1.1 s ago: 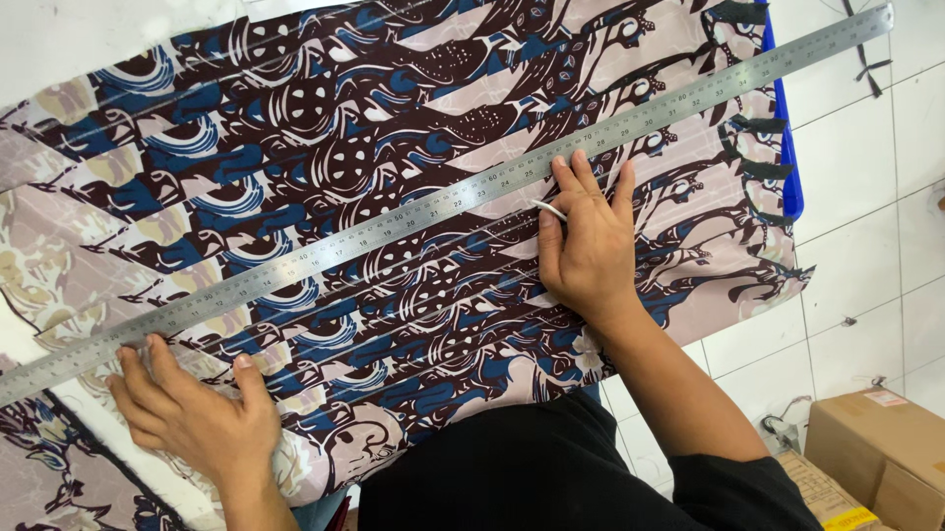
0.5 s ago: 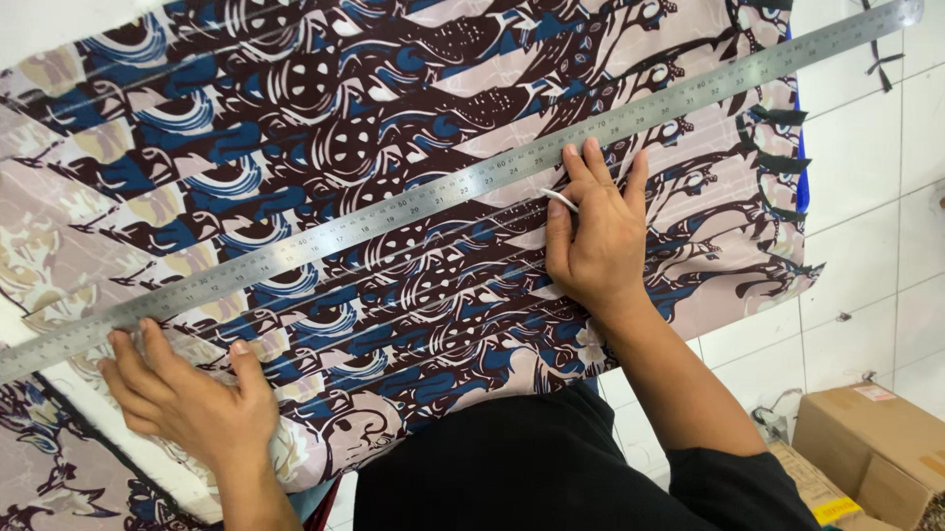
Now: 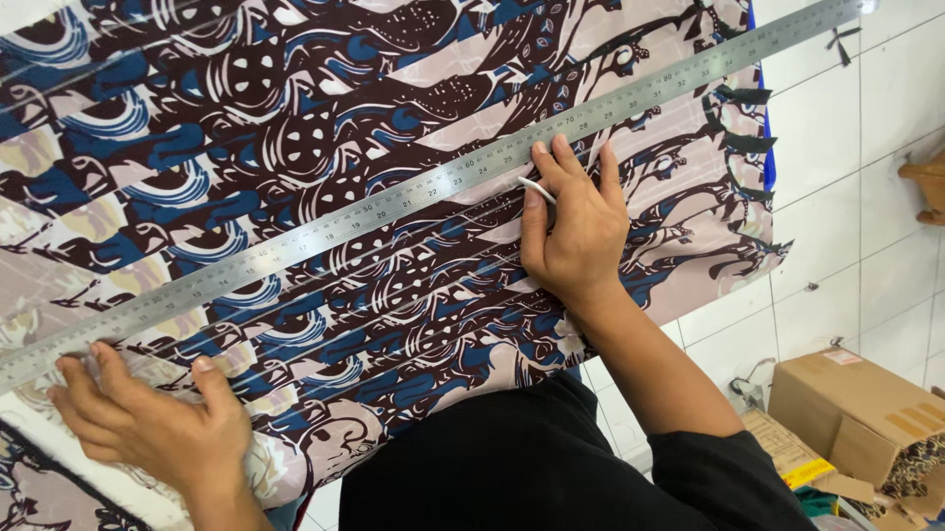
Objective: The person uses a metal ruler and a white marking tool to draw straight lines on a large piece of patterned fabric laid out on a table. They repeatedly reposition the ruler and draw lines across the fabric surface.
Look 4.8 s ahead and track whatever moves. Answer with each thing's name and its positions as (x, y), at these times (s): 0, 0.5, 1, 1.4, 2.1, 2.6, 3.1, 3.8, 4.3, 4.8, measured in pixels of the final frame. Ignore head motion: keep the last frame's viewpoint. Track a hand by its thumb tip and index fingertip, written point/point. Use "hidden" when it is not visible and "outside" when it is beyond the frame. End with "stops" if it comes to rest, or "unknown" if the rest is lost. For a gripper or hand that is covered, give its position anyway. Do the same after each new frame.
right hand: (536, 188)/(543, 165) (537, 183)/(542, 168) (533, 189)/(537, 165) (529, 191)/(533, 173) (532, 187)/(535, 168) (531, 190)/(532, 178) (525, 192)/(530, 176) (522, 190)/(528, 164) (523, 192)/(527, 166) (522, 185)/(530, 143)

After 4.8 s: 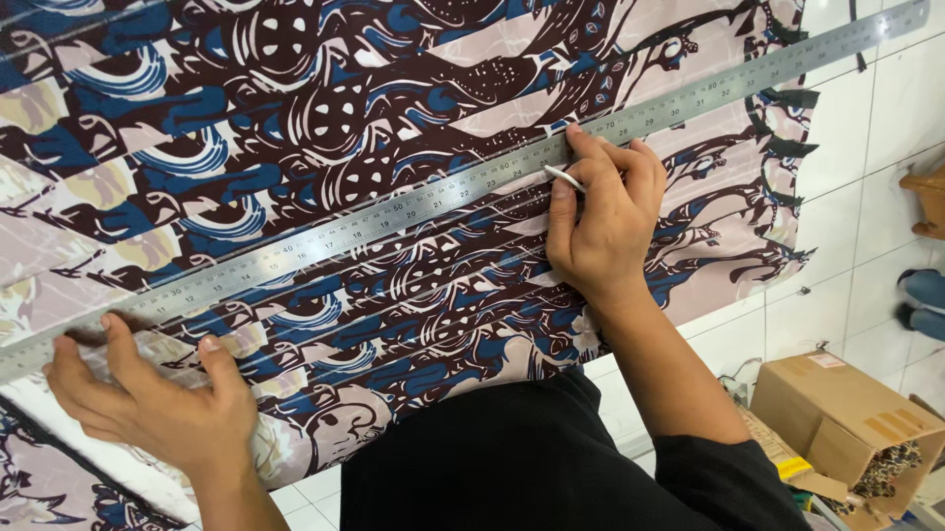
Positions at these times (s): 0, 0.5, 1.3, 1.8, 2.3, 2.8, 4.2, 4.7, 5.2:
long metal ruler: (402, 211) (397, 213) (394, 221) (390, 213) (367, 233) (382, 248) (373, 321) stops
white tailor's chalk: (564, 178) (565, 176) (570, 173) (647, 165) (680, 179) (674, 174) hidden outside outside
left hand: (206, 340)/(114, 319) (207, 337)/(116, 325) (213, 344)/(115, 329) (265, 308)/(224, 282) (250, 295)/(258, 292) (239, 296)/(250, 302) (666, 308)/(688, 257) (657, 234)/(648, 170) (658, 227)/(647, 149)
right hand: (560, 178)/(574, 134) (560, 175)/(571, 145) (568, 172)/(578, 167) (656, 168)/(655, 154) (689, 186)/(694, 167) (682, 181)/(687, 165) outside outside outside/(731, 21)

